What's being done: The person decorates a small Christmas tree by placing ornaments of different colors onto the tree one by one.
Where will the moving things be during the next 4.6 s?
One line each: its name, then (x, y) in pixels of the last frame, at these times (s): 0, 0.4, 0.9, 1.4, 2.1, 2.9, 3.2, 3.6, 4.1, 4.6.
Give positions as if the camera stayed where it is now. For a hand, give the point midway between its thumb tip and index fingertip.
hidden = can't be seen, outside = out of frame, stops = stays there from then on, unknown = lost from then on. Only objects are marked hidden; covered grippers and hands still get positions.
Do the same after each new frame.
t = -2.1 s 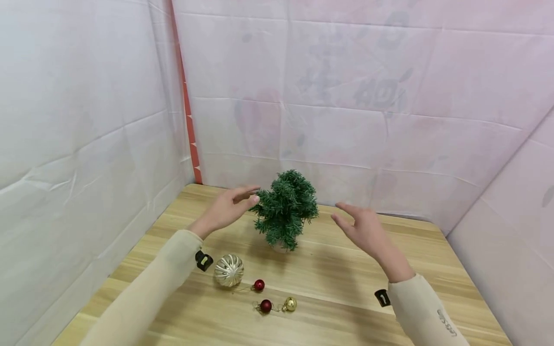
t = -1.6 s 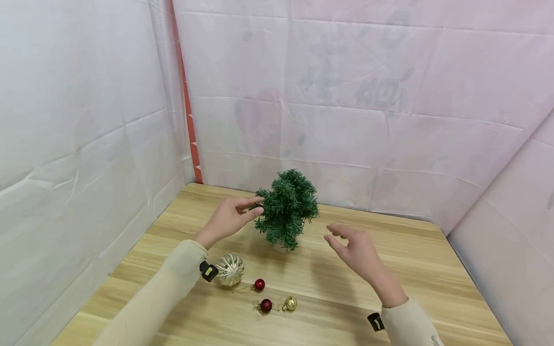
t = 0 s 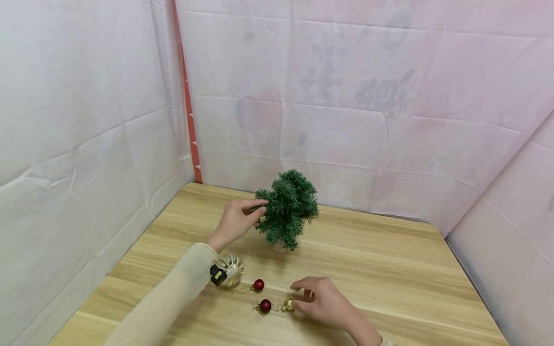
small gold ball ornament: (290, 304) (290, 304) (290, 304) (291, 302) (290, 289) (290, 259) (293, 252) (295, 241) stops
left hand: (272, 207) (272, 208) (272, 207) (271, 206) (271, 207) (270, 207) (269, 212) (277, 228) (288, 238) (287, 238)
right hand: (296, 302) (294, 306) (295, 310) (294, 309) (295, 297) (294, 265) (297, 257) (301, 245) (302, 241) (302, 241)

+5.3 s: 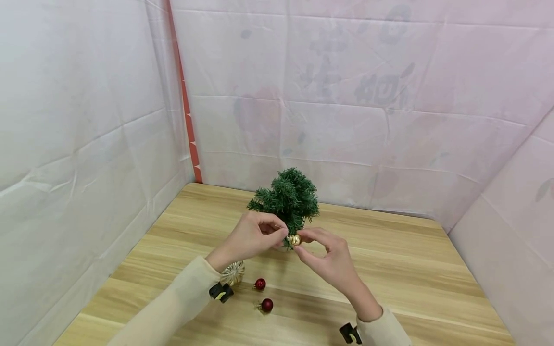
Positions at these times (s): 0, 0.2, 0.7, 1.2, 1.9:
small gold ball ornament: (294, 240) (291, 241) (290, 243) (287, 240) (288, 221)
left hand: (293, 236) (295, 237) (297, 237) (292, 230) (289, 212)
right hand: (302, 244) (303, 243) (297, 237) (295, 232) (295, 213)

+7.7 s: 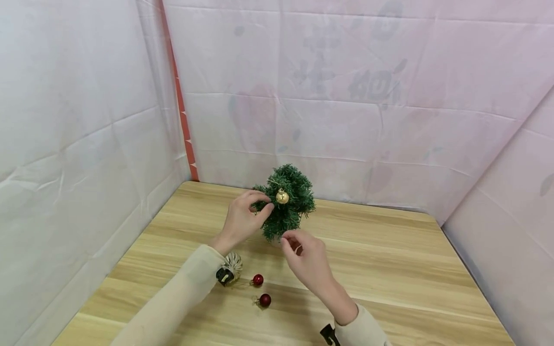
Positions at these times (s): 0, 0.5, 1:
right hand: (286, 243) (280, 266) (272, 286)

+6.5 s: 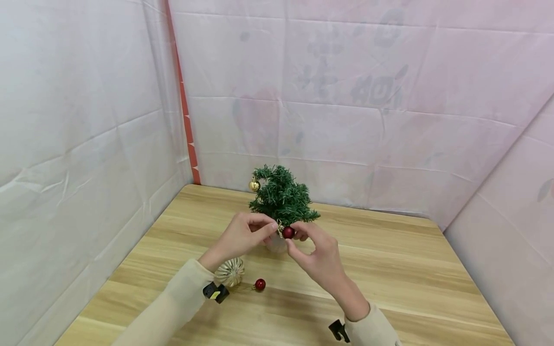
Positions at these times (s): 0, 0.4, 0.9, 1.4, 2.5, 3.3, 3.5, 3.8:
dark red ball ornament: (288, 233) (289, 232) (288, 233) (288, 234) (286, 244) (286, 241) (281, 232) (283, 231)
left hand: (283, 230) (284, 231) (281, 225) (283, 225) (289, 224) (292, 222) (291, 219) (289, 213)
right hand: (294, 237) (295, 237) (295, 237) (293, 239) (294, 240) (292, 228) (292, 224) (292, 218)

